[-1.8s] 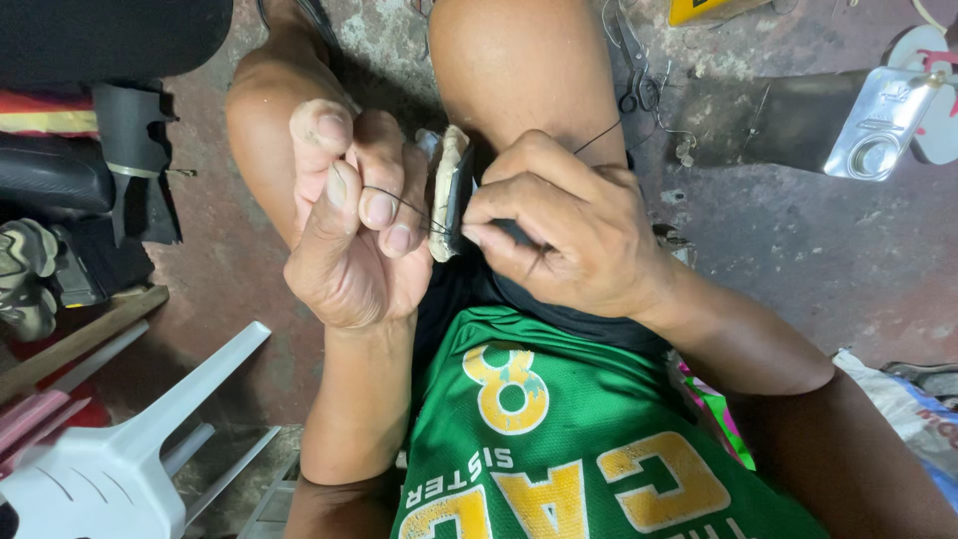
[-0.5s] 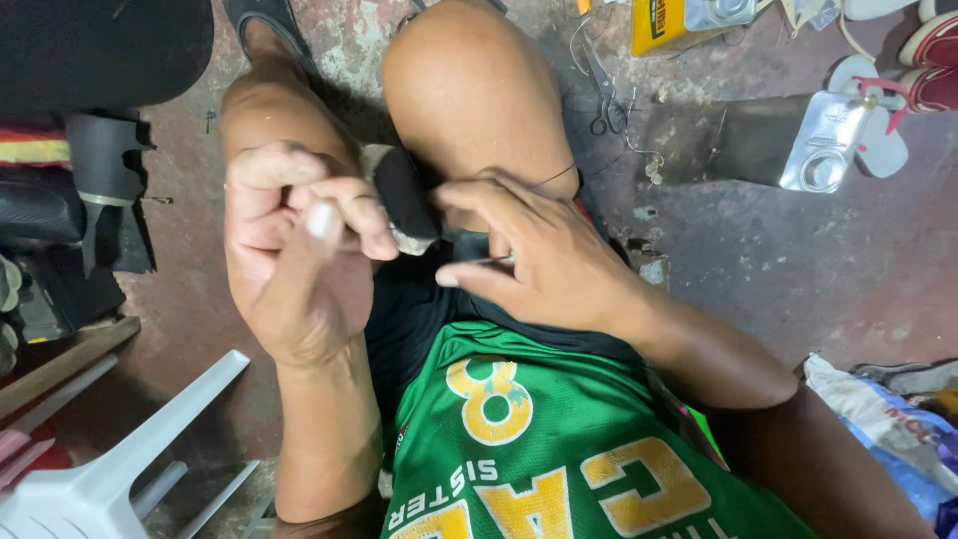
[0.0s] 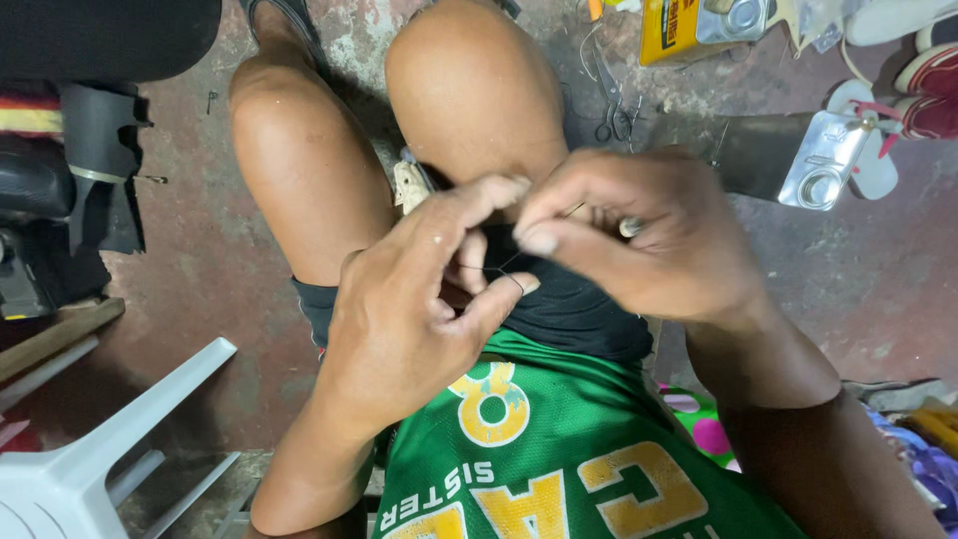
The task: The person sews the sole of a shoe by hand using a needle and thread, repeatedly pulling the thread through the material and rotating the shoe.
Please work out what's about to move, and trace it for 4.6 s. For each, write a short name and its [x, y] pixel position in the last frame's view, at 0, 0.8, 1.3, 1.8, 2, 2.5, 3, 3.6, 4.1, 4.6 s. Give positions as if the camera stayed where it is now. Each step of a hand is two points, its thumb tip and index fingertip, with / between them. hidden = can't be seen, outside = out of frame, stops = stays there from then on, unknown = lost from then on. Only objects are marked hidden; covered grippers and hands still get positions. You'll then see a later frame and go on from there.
beige woven shoe with black sole: [413, 189] [413, 189] [413, 189] [454, 217] [434, 185] [406, 202] [441, 182] [429, 201] [446, 195] [452, 205]
sewing awl with wooden handle: [629, 226] [581, 248] [555, 260] [512, 217] [551, 190] [574, 182] [593, 188] [579, 186] [573, 191] [599, 237]
black sewing thread: [506, 266] [531, 281] [524, 269] [482, 215] [358, 232] [451, 236] [416, 221] [312, 266] [297, 272] [304, 273]
left hand: [524, 284]/[509, 172] [549, 285]/[518, 144] [544, 277]/[499, 118] [342, 241]/[359, 175] [315, 222]/[314, 203] [453, 252]/[448, 239] [387, 239]/[334, 291] [248, 267]/[241, 251] [434, 213]/[428, 215] [456, 221]/[425, 244]
right hand: [531, 245]/[529, 230] [836, 87]/[829, 59] [563, 250]/[539, 192] [461, 265]/[450, 181] [496, 227]/[496, 156] [530, 219]/[530, 147] [526, 217]/[523, 155] [534, 211]/[535, 142] [527, 222]/[522, 152] [560, 291]/[554, 136]

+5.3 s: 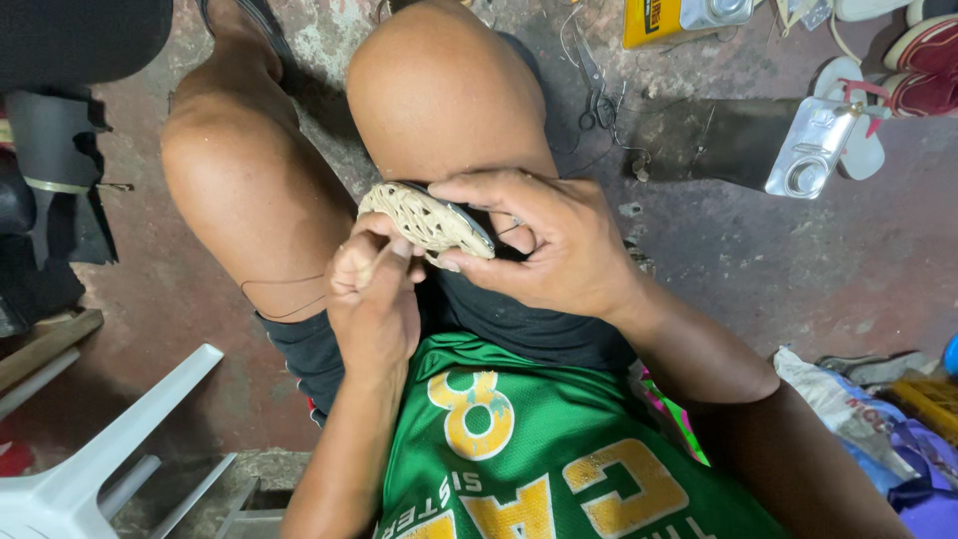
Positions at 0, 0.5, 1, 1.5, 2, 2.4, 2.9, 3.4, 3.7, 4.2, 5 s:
beige woven shoe with black sole: [427, 222] [432, 226] [436, 231] [429, 258] [414, 258] [347, 281] [317, 316] [327, 309] [323, 311] [354, 282] [362, 286]
sewing awl with wooden handle: [512, 228] [515, 227] [520, 217] [561, 186] [531, 188] [505, 251] [526, 315] [393, 377] [410, 367] [402, 339] [424, 316]
black sewing thread: [281, 296] [291, 295] [287, 302] [300, 291] [297, 296] [557, 204] [578, 226] [558, 228] stops
left hand: [399, 244]/[380, 282] [442, 252]/[436, 255] [427, 257]/[425, 274] [415, 256]/[425, 263] [379, 291]/[400, 262] [307, 320]/[350, 238] [292, 363]/[346, 242] [331, 363]/[374, 249] [339, 369]/[380, 238] [368, 338]/[406, 248] [378, 326]/[407, 278]
right hand: [452, 256]/[442, 181] [465, 250]/[446, 194] [476, 267]/[459, 202] [564, 198]/[561, 230] [523, 184]/[529, 229] [500, 228]/[458, 227] [497, 304]/[466, 293] [382, 369]/[322, 371] [410, 364]/[348, 355] [432, 348]/[384, 331] [424, 325]/[408, 320]

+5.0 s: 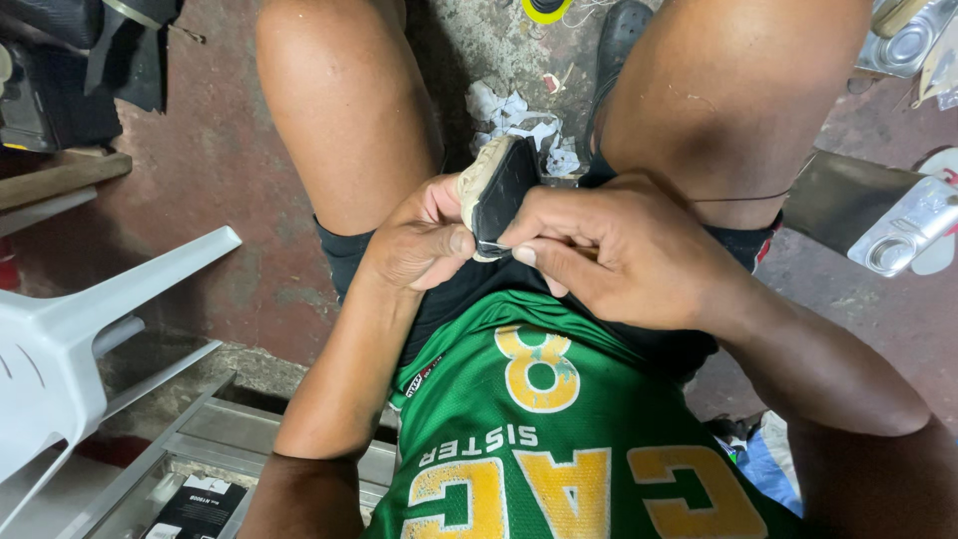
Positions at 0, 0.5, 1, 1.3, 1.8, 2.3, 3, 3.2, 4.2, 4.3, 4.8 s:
beige woven shoe with black sole: [498, 192] [496, 189] [495, 177] [499, 171] [539, 172] [548, 178] [548, 174] [547, 172] [546, 163] [554, 167] [558, 163]
sewing awl with wooden handle: [533, 249] [534, 243] [549, 229] [540, 217] [625, 242] [632, 247] [641, 255] [641, 254] [639, 250] [707, 277] [716, 261]
left hand: [468, 247]/[506, 209] [470, 241]/[510, 200] [491, 223]/[509, 193] [502, 214]/[516, 196] [578, 260]/[582, 228] [600, 261]/[601, 235] [605, 253]/[600, 225] [603, 249]/[600, 223] [615, 254]/[611, 229] [618, 255]/[616, 231] [620, 246]/[623, 217]
right hand: [530, 258]/[514, 247] [530, 253]/[518, 247] [539, 235]/[528, 231] [558, 227]/[550, 217] [663, 273]/[639, 238] [666, 282]/[629, 244] [655, 265]/[633, 249] [658, 269]/[636, 241] [653, 257]/[650, 250] [667, 264]/[659, 254] [673, 253]/[667, 240]

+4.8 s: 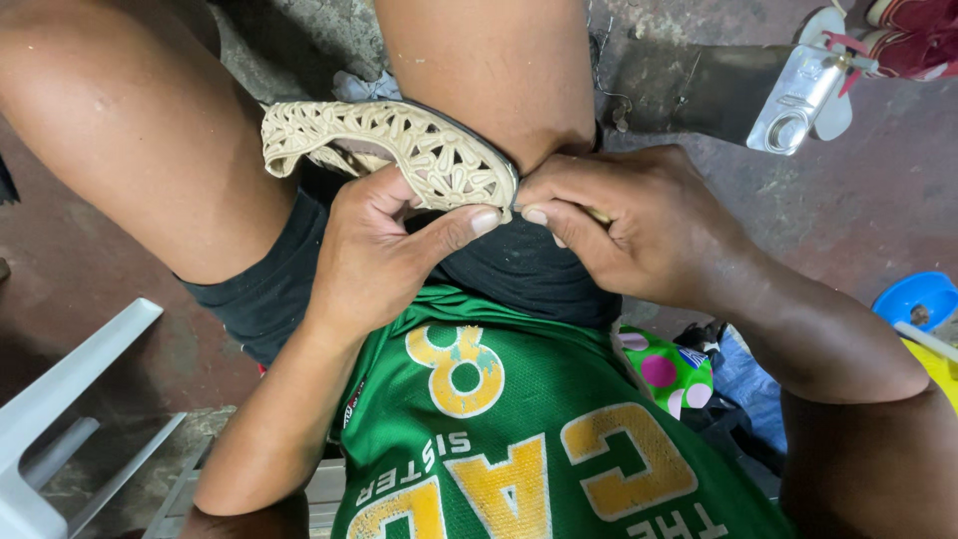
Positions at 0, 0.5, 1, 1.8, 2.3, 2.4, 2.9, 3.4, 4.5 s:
beige woven shoe with black sole: [397, 150] [396, 150] [446, 158] [449, 159] [444, 167] [444, 165] [451, 167] [441, 159] [430, 161]
sewing awl with wooden handle: [584, 211] [566, 215] [593, 182] [597, 180] [595, 189] [595, 188] [614, 193] [653, 203] [555, 192]
black sewing thread: hidden hidden [330, 211] [434, 197] [413, 207] [424, 207] [336, 234] hidden hidden
left hand: [491, 219]/[486, 188] [498, 209]/[488, 186] [193, 258]/[209, 256] [442, 186]/[436, 170] [426, 180]/[412, 177] [441, 211]/[432, 192] [324, 230]/[341, 231] [468, 190]/[454, 216] [469, 195]/[454, 224]
right hand: [539, 214]/[531, 202] [527, 213]/[535, 209] [597, 188]/[594, 189] [603, 186]/[594, 181] [608, 199]/[596, 186] [606, 199]/[595, 183] [609, 207]/[594, 182] [605, 198]/[589, 178] [569, 195]/[560, 172]

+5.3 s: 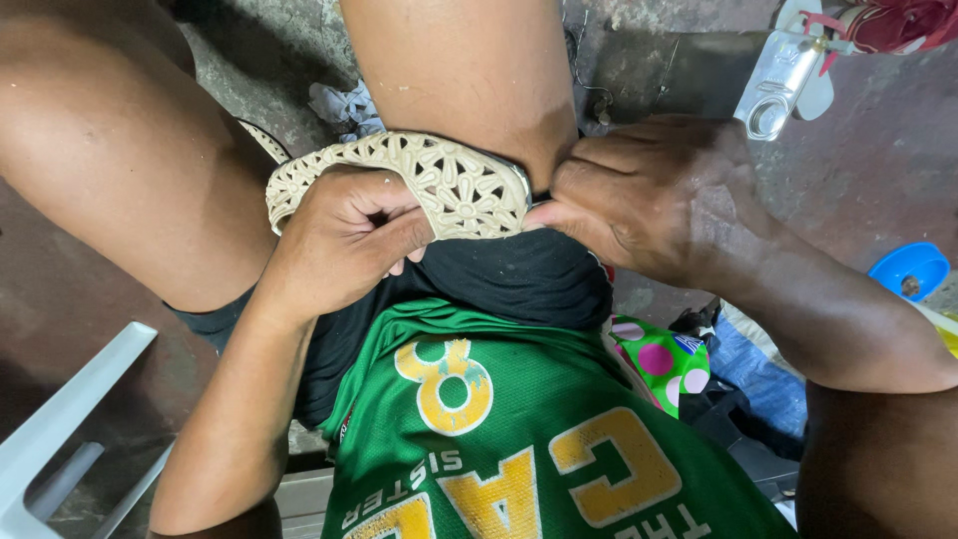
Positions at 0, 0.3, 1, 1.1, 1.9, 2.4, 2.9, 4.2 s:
beige woven shoe with black sole: [410, 180] [403, 176] [402, 173] [401, 179] [400, 173] [389, 166] [366, 177] [373, 179]
sewing awl with wooden handle: [542, 196] [538, 193] [530, 190] [530, 195] [596, 187] [604, 256] [622, 143] [469, 206]
black sewing thread: hidden hidden hidden hidden [535, 186] [514, 204] [511, 152] [494, 179]
left hand: [435, 220]/[442, 226] [427, 211]/[433, 225] [448, 214]/[416, 231] [447, 215]/[416, 233] [434, 208]/[405, 232] [419, 199]/[407, 214] [346, 194]/[356, 196] [349, 195]/[367, 191]
right hand: [531, 226]/[591, 201] [531, 226]/[597, 204] [523, 219]/[569, 188] [524, 221]/[570, 191] [548, 219]/[608, 189] [547, 302]/[537, 292] [618, 138]/[605, 144] [478, 227]/[465, 222]

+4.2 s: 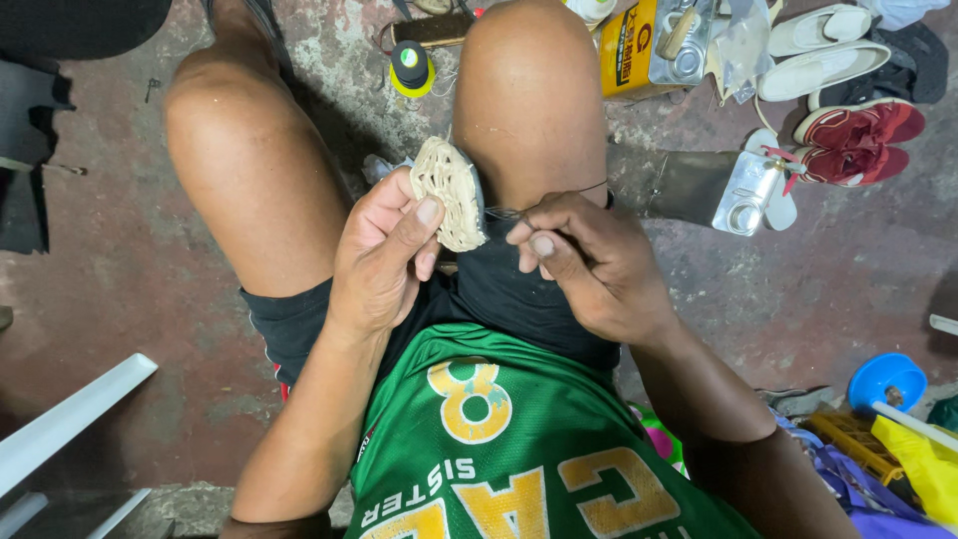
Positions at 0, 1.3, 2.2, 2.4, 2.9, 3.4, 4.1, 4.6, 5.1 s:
beige woven shoe with black sole: [449, 195] [502, 187] [517, 192] [537, 207] [468, 185] stops
sewing awl with wooden handle: [524, 222] [605, 206] [582, 204] [600, 211] [639, 214] [572, 227] [678, 202] [853, 84] [687, 218]
black sewing thread: [546, 202] [596, 183] [570, 180] [583, 182] [617, 194] [544, 176] [583, 247] [537, 271] [555, 288]
left hand: [429, 204]/[440, 206] [452, 221]/[410, 246] [553, 266]/[507, 150] [569, 230]/[557, 145] [582, 251]/[590, 192] [538, 171]/[535, 165] [575, 275]/[594, 153] [589, 291]/[600, 141] [606, 278]/[601, 125]
right hand: [530, 239]/[518, 236] [551, 214]/[567, 150] [562, 220]/[533, 148] [634, 165]/[555, 135] [705, 185]/[579, 145] [548, 272]/[533, 180] [605, 220]/[609, 228] [809, 123]/[805, 122] [694, 215]/[687, 153]

